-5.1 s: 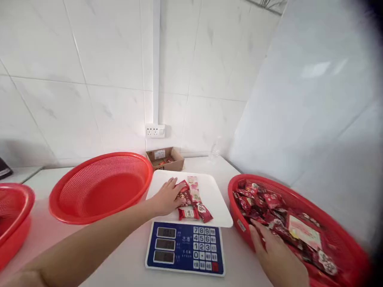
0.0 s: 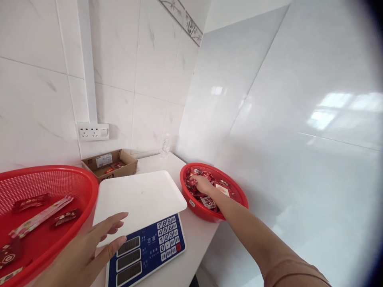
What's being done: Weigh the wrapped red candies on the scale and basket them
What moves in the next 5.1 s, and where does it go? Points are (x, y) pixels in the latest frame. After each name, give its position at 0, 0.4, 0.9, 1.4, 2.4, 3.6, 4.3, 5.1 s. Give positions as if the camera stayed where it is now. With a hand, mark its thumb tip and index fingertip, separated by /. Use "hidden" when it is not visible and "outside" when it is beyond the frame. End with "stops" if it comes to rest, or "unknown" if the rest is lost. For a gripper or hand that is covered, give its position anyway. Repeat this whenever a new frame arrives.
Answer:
shiny red and gold candy: hidden (175, 193) (120, 221) (116, 228) (89, 229) (93, 226) (112, 227) (119, 225)
large red polka-dot candy packet: hidden (180, 169) (163, 182) (158, 198) (157, 208) (144, 212) (134, 242) (135, 247)
small red polka-dot candy packet: hidden (176, 178) (152, 198) (141, 220) (113, 224) (116, 223) (126, 221) (145, 205)
left hand: (119, 231)/(122, 215) (132, 227)/(134, 207) (104, 219)/(96, 191) (122, 234)/(123, 227) (91, 228)/(89, 256) (97, 227)/(98, 248) (109, 236)/(101, 255) (113, 233)/(104, 254)

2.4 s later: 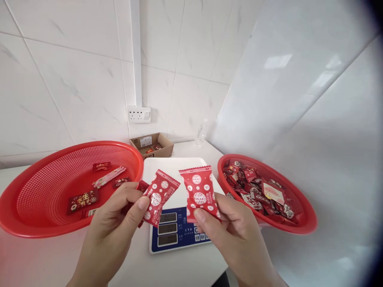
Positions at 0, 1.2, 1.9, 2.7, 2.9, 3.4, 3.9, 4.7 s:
shiny red and gold candy: (139, 195) (142, 193) (153, 199) (156, 199) (156, 199) (148, 193) (155, 191) (164, 191)
large red polka-dot candy packet: (199, 193) (189, 194) (176, 219) (176, 224) (175, 225) (183, 215) (181, 190) (185, 187)
small red polka-dot candy packet: (158, 197) (160, 196) (171, 196) (191, 186) (191, 186) (178, 191) (183, 185) (190, 178)
left hand: (145, 196)/(145, 219) (150, 197)/(151, 215) (162, 208)/(155, 222) (165, 207)/(157, 222) (164, 207)/(158, 222) (158, 197)/(155, 215) (160, 199)/(162, 208) (166, 197)/(150, 166)
right hand: (192, 207)/(198, 227) (198, 222)/(198, 185) (173, 253)/(174, 245) (162, 275)/(168, 261) (166, 278)/(167, 260) (175, 254)/(176, 244) (193, 185)/(187, 185) (188, 188)/(182, 181)

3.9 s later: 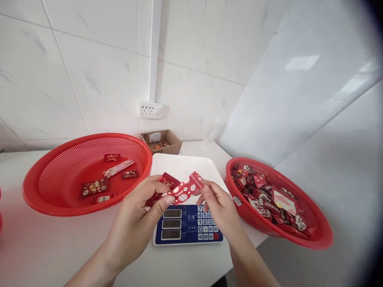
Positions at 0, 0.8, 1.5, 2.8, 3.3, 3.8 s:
shiny red and gold candy: (166, 185) (173, 186) (184, 181) stops
small red polka-dot candy packet: (189, 183) (196, 176) stops
dark brown-red candy: hidden hidden hidden hidden (215, 177) (206, 185)
red and white candy: hidden hidden hidden (245, 176) (227, 174) (222, 177)
left hand: (171, 193)/(172, 202) (175, 192)/(161, 161) (165, 182)/(157, 163) (164, 185)/(157, 165) (164, 186)/(157, 165) (167, 187)/(161, 165)
right hand: (202, 184)/(195, 183) (196, 186)/(190, 178) (198, 186)/(191, 179) (244, 176)/(244, 171) (223, 180)/(223, 177) (218, 180)/(217, 168)

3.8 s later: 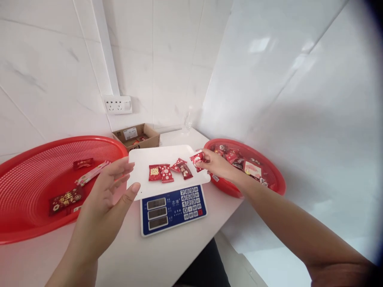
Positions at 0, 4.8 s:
red plastic mesh basket: (57, 187) (64, 177)
left hand: (137, 180)/(129, 160) (47, 184)/(52, 173)
right hand: (195, 164)/(194, 153) (189, 174)/(187, 162)

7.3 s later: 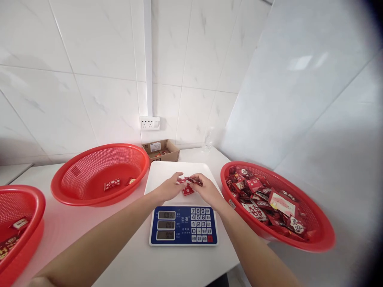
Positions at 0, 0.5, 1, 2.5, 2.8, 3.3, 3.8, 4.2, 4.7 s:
small red polka-dot candy packet: (188, 190) (180, 184) (174, 180) (126, 162) stops
dark brown-red candy: (195, 181) (202, 175) (200, 177) (117, 166) stops
red and white candy: (183, 180) (191, 177) (176, 170) (116, 162) stops
pink and red pouch with yellow flower: (282, 205) (282, 205) (282, 205) (282, 205) (282, 205) (226, 194) (170, 182) (164, 181) (152, 177)
handful of red candy packets: hidden hidden hidden hidden (247, 200) (248, 172) (190, 174) (196, 173) (214, 183)
left hand: (189, 182)/(187, 177) (187, 175)/(185, 171) (170, 169)/(171, 171) unknown
right hand: (190, 183)/(189, 180) (194, 175)/(197, 175) (192, 176)/(192, 175) (246, 212)/(242, 202) (241, 204)/(241, 199) (244, 168)/(245, 168) (185, 169)/(187, 166) (190, 168)/(194, 164) (206, 179)/(212, 176)

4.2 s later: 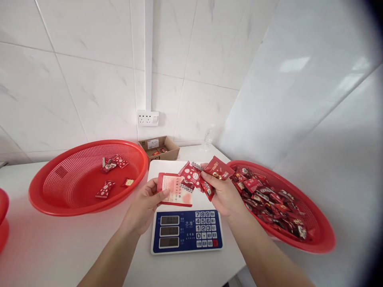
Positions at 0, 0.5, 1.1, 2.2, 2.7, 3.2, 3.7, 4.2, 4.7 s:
pink and red pouch with yellow flower: (175, 190) (165, 188) (175, 195) (180, 199) (187, 209) (190, 210) (188, 209) (185, 208) (195, 210)
handful of red candy packets: (206, 176) (223, 186) (214, 182) (223, 210) (231, 211) (235, 210) (233, 209) (231, 209) (232, 212)
left hand: (172, 187)/(169, 178) (168, 194)/(164, 173) (169, 200)/(174, 188) (175, 213)/(189, 206) (168, 214)/(182, 233) (168, 213)/(185, 227) (159, 200)/(189, 219) (188, 222)/(209, 221) (188, 212)/(187, 198)
right hand: (201, 171)/(202, 166) (215, 181)/(220, 178) (197, 182)/(201, 177) (194, 204)/(194, 213) (205, 210)/(199, 220) (206, 207)/(202, 212) (207, 205)/(204, 215) (205, 204)/(204, 216) unknown

